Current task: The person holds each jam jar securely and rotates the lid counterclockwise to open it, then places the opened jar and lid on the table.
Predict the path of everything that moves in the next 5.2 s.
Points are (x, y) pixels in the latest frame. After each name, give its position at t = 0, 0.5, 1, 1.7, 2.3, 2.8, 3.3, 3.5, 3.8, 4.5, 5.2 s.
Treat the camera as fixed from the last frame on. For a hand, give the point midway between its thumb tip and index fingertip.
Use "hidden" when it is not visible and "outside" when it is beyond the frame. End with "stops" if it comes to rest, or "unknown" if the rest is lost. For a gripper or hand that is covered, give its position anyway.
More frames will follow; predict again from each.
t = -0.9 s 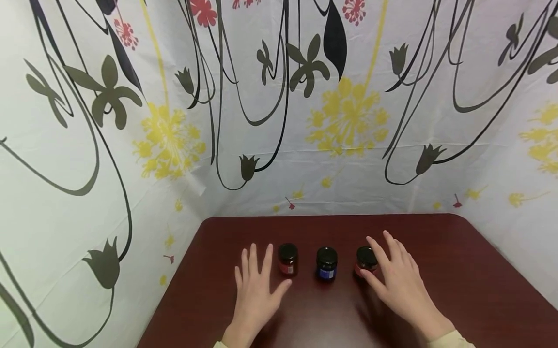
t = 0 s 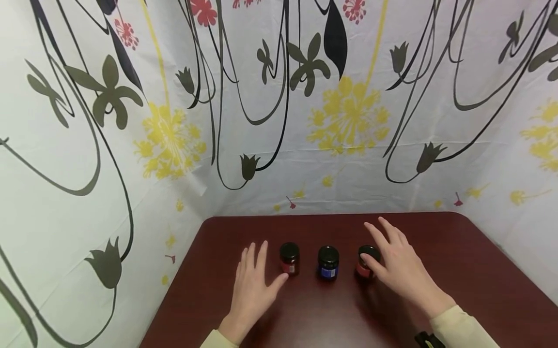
left hand: (281, 258) (281, 257) (280, 256) (284, 255) (289, 255) (293, 258) (297, 259) (297, 258) (296, 258) (297, 259) (293, 257)
right hand: (369, 240) (360, 233) (351, 230) (342, 226) (334, 227) (331, 228) (328, 227) (326, 228) stops

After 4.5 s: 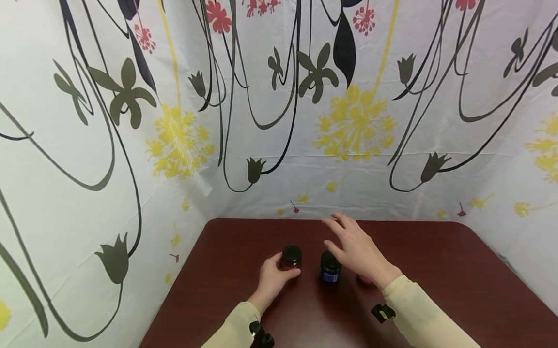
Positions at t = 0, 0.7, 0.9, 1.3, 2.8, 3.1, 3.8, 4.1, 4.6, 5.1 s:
small jam jar with pink-red label: (291, 265) (290, 263) (291, 263) (291, 261) (295, 260) (297, 260) (300, 261) stops
black jar lid with white underside: (292, 253) (292, 253) (293, 253) (294, 253) (301, 249) (303, 249) (307, 252) (309, 253) (310, 255) (313, 255)
left hand: (301, 262) (296, 260) (296, 260) (297, 259) (305, 257) (305, 257) (311, 261) (312, 262) stops
right hand: (328, 232) (326, 232) (325, 232) (321, 231) (316, 234) (316, 236) (311, 244) (311, 247) (311, 250) (314, 250)

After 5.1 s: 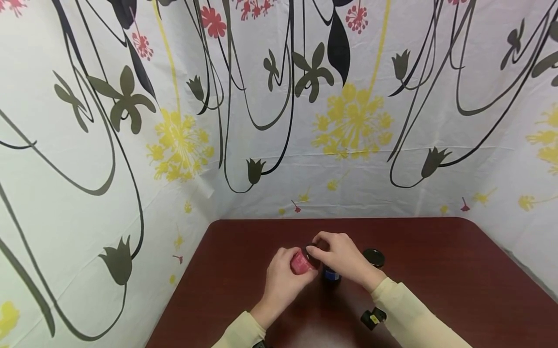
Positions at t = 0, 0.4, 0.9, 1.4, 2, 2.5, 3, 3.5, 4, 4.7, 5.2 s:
small jam jar with pink-red label: (303, 261) (305, 260) (305, 262) (303, 262) (302, 263) (302, 264) (303, 267) (302, 268) (302, 270) stops
left hand: (315, 261) (319, 261) (318, 264) (317, 264) (316, 266) (316, 266) (317, 270) (316, 273) stops

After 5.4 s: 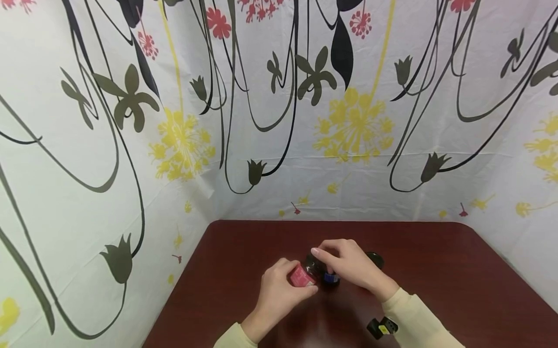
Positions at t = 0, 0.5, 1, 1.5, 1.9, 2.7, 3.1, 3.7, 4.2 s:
right hand: (319, 255) (318, 259) stops

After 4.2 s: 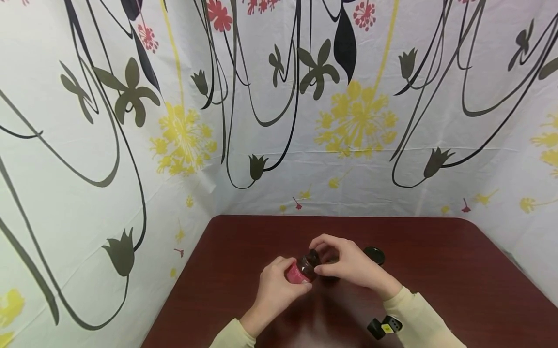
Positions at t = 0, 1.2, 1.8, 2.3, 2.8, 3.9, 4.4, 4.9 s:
small jam jar with pink-red label: (299, 272) (283, 261) (272, 257) (264, 255) (259, 254) (252, 254) (249, 255) (247, 255)
black jar lid with white underside: (315, 260) (325, 256) (335, 256) (345, 253) (363, 251) (414, 268) (423, 274) (426, 280)
left hand: (312, 275) (292, 265) (281, 262) (273, 258) (268, 256) (261, 257) (258, 258) (256, 257)
right hand: (318, 259) (328, 257) (342, 257) (353, 257) (371, 256) (420, 274) (426, 274) (428, 279)

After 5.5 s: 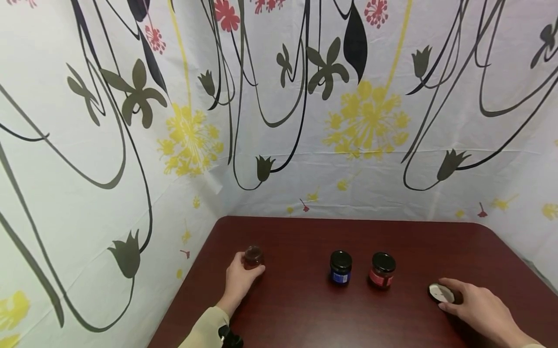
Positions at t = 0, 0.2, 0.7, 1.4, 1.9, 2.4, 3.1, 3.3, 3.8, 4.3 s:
left hand: (262, 260) (262, 260) (263, 260) (257, 251) (264, 249) (281, 256) (306, 261) (313, 262) (324, 264) (333, 266)
right hand: (441, 295) (442, 296) (444, 294) (457, 272) (457, 256) (447, 246) (433, 239) (427, 238) (419, 238) (406, 237)

